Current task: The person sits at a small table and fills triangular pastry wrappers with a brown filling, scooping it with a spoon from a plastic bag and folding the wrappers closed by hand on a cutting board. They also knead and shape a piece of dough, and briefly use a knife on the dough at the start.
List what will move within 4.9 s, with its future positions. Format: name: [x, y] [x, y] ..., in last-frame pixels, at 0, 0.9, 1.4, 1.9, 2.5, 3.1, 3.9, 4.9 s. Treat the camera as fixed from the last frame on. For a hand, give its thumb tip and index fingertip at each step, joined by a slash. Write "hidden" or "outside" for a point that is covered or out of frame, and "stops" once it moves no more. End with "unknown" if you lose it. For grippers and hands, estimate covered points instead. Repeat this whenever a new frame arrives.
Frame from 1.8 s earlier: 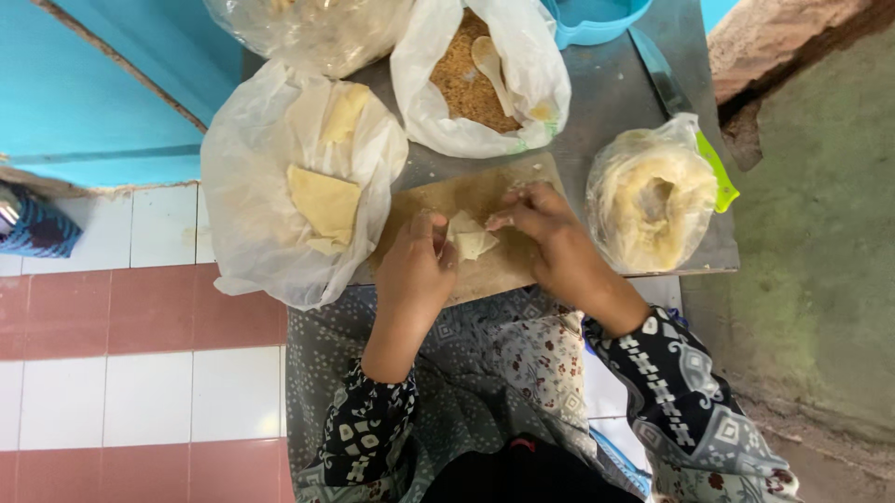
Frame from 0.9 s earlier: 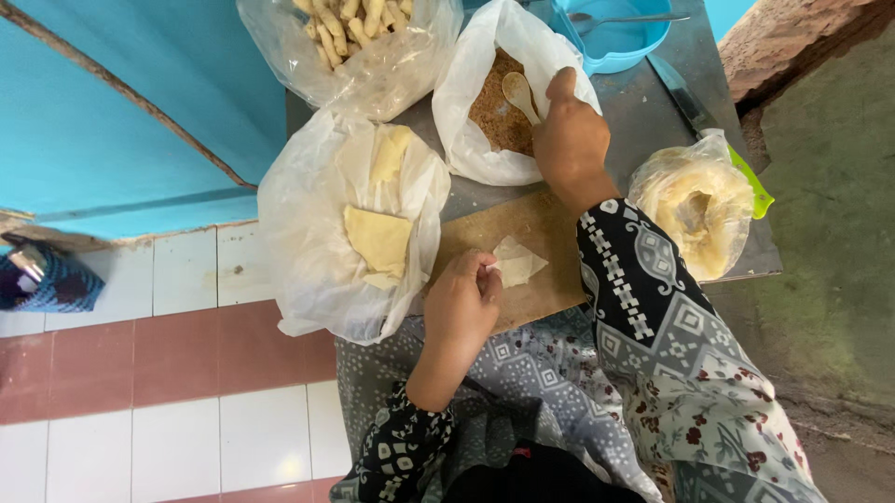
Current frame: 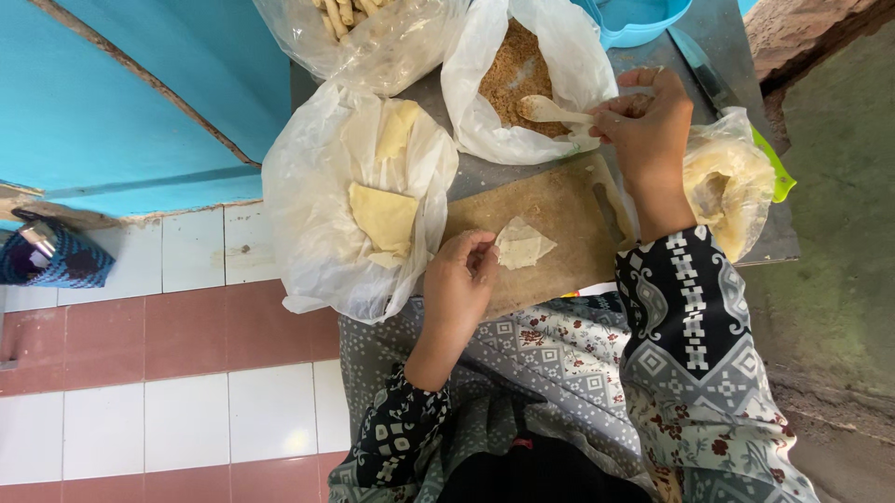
white plastic spoon: [555, 113] [568, 213] [547, 245] [551, 222] [558, 111] stops
left hand: [494, 250]/[489, 239] [497, 252]/[488, 230] [500, 252]/[490, 227] [501, 249]/[497, 220] [511, 252]/[507, 246] [513, 250]/[503, 237] [512, 262]/[512, 244] [507, 237]/[499, 235]
right hand: [600, 109]/[622, 79] [628, 215]/[651, 185] [587, 279]/[592, 264] [585, 266]/[584, 262] [538, 242]/[548, 188] [523, 241]/[530, 179] [534, 243]/[556, 193] [522, 236]/[539, 184]

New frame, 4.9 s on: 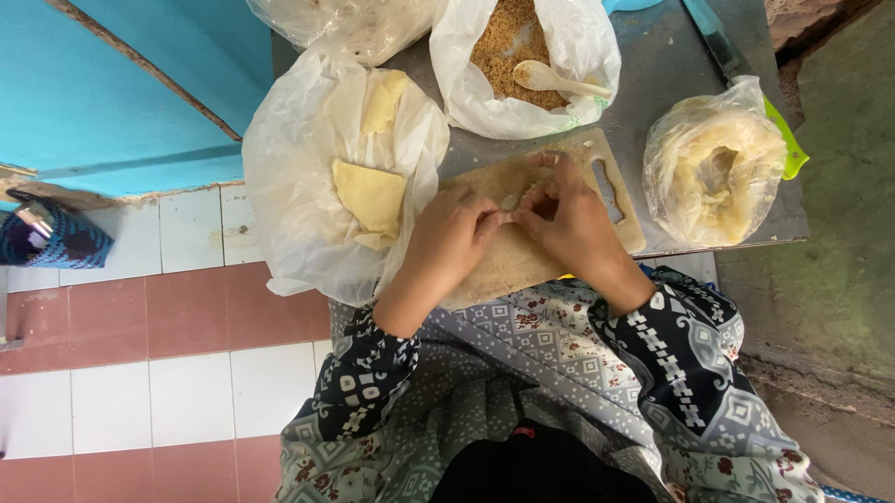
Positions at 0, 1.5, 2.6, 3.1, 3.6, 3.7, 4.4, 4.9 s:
triangular pastry wrapper: [509, 208] [510, 202] [479, 186] [436, 211] hidden hidden hidden hidden
triangular pastry wrapper: hidden hidden hidden hidden hidden hidden [368, 192] [479, 222]
left hand: [500, 216]/[492, 215] [501, 210]/[498, 144] [337, 203]/[308, 167] [354, 193]/[329, 155] [355, 206]/[346, 198] [355, 207]/[350, 201] [340, 190]/[333, 180] [459, 222]/[470, 213]
right hand: [516, 215]/[534, 161] [512, 217]/[517, 169] [449, 109]/[416, 35] [451, 212]/[429, 151] unknown

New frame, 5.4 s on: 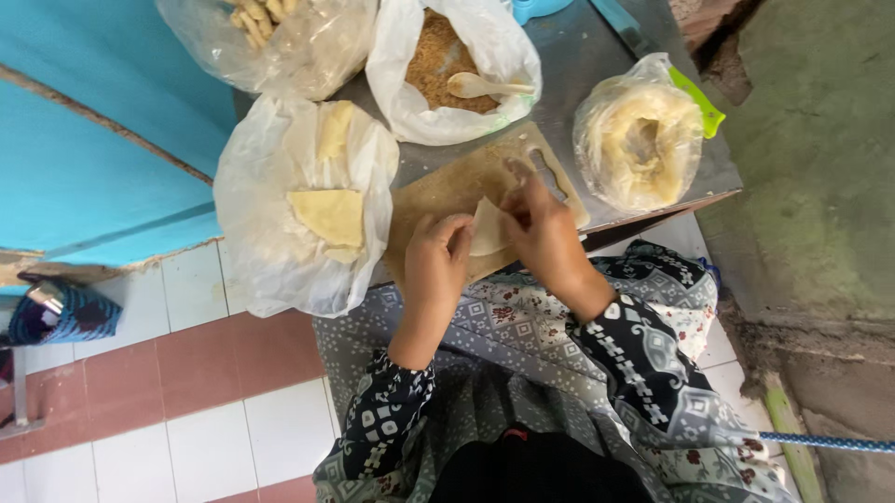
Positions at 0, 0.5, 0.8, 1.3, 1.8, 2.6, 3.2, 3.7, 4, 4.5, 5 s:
white plastic spoon: [485, 87] [485, 87] [485, 87] [485, 87] [485, 87] [485, 73] [506, 81] [487, 201] [469, 213] [492, 202] [469, 79]
triangular pastry wrapper: [488, 228] [470, 237] [464, 242] [460, 245] [463, 243] [466, 206] stops
left hand: [467, 229]/[466, 216] [446, 227]/[443, 219] [441, 235]/[430, 223] [433, 244]/[424, 242] [432, 249]/[423, 250] [444, 219]/[438, 213] [432, 227]/[421, 213] [437, 227]/[424, 205] [437, 225]/[422, 201] [446, 222]/[433, 197] [453, 222]/[435, 201]
right hand: [509, 217]/[515, 163] [635, 160]/[625, 138] [675, 146]/[647, 142] [507, 246]/[462, 212] [510, 227]/[476, 204] [511, 59]/[498, 52] [544, 66]/[543, 66] [527, 192]/[523, 186] [509, 250]/[491, 228] [533, 197]/[530, 192] [498, 136]/[500, 124]

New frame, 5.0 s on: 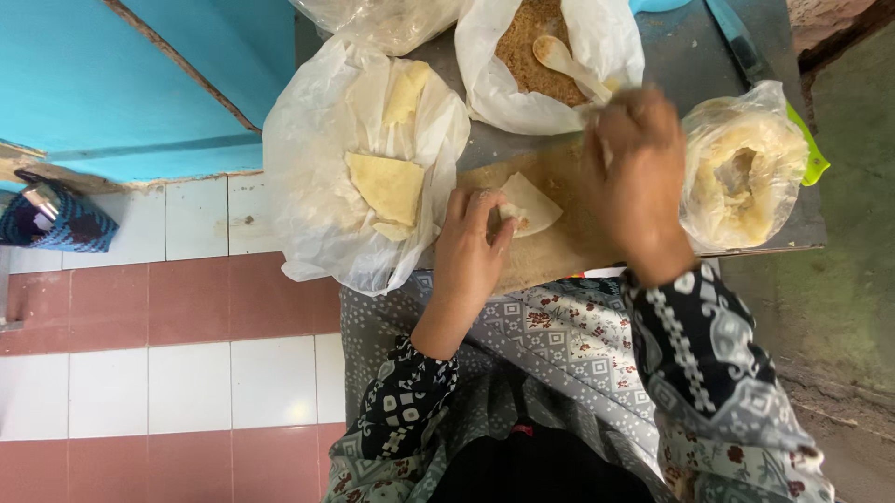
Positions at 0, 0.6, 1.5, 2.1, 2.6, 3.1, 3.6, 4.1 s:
triangular pastry wrapper: [527, 205] [519, 202] [518, 206] [515, 205] [517, 205] [518, 196] stops
left hand: [513, 220]/[501, 194] [512, 226]/[502, 209] [515, 239]/[511, 217] [501, 231]/[511, 209] [513, 244]/[509, 220] [513, 210]/[506, 205] [511, 222]/[499, 211] [507, 191]/[500, 184]
right hand: [589, 138]/[594, 126] [532, 204]/[528, 197] [546, 234]/[532, 211] [533, 223]/[539, 211] [547, 239]/[537, 223] [529, 217]/[537, 211] [527, 226]/[529, 207] [528, 208]/[533, 196]

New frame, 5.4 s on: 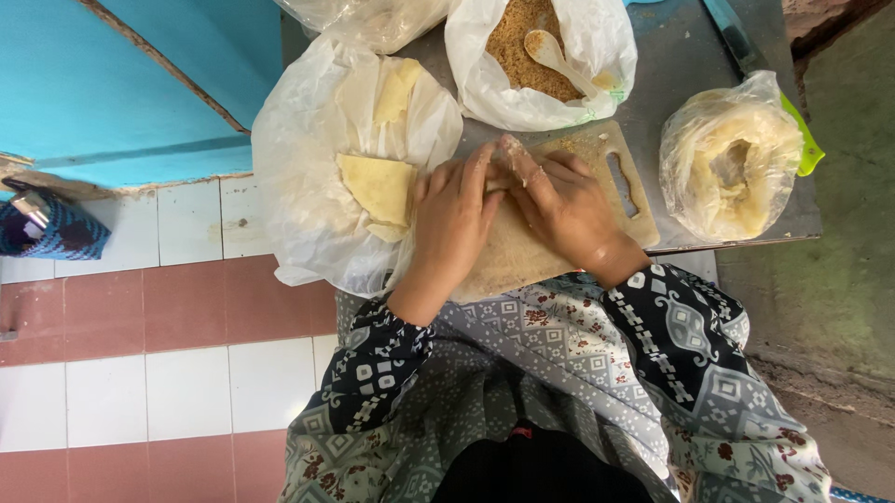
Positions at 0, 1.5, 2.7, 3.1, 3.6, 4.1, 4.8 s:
triangular pastry wrapper: hidden hidden hidden hidden [393, 188] [461, 154] [485, 219]
stack of pale yellow pastry wrappers: [378, 187] [378, 187] [392, 186] [396, 189] [387, 188] [372, 200] [390, 186]
left hand: [498, 196]/[489, 150] [309, 242]/[289, 220] [383, 191]/[384, 184] [379, 192]/[379, 183] [388, 205]/[391, 191] [318, 209]/[326, 197] [468, 222]/[448, 200]

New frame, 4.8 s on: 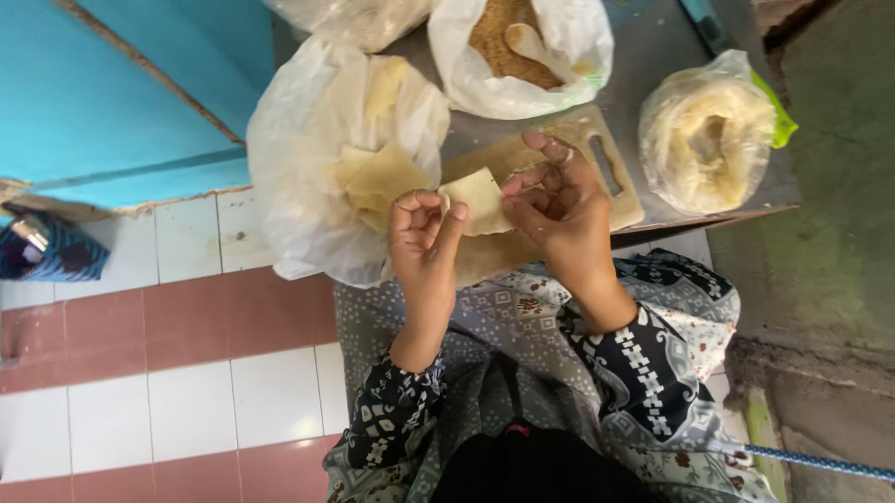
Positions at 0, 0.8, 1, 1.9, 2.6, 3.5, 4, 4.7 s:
white plastic spoon: [538, 52] [538, 52] [538, 52] [538, 52] [535, 50] [555, 56] [527, 206] [513, 224]
triangular pastry wrapper: [475, 203] [530, 197] [504, 205] [499, 212] [504, 210] [504, 210] [497, 213] [502, 206]
left hand: [459, 206]/[440, 187] [515, 193]/[504, 154] [486, 207]/[471, 170] [463, 222]/[452, 194] [482, 223]/[473, 216] [471, 232]/[461, 202] [470, 229]/[458, 197] [478, 227]/[462, 195]
right hand: [504, 202]/[526, 137] [716, 166]/[694, 156] [757, 146]/[729, 149] [555, 210]/[516, 176] [571, 62]/[571, 23] [600, 56]/[617, 9] [580, 212]/[594, 161] [560, 284]/[535, 253]

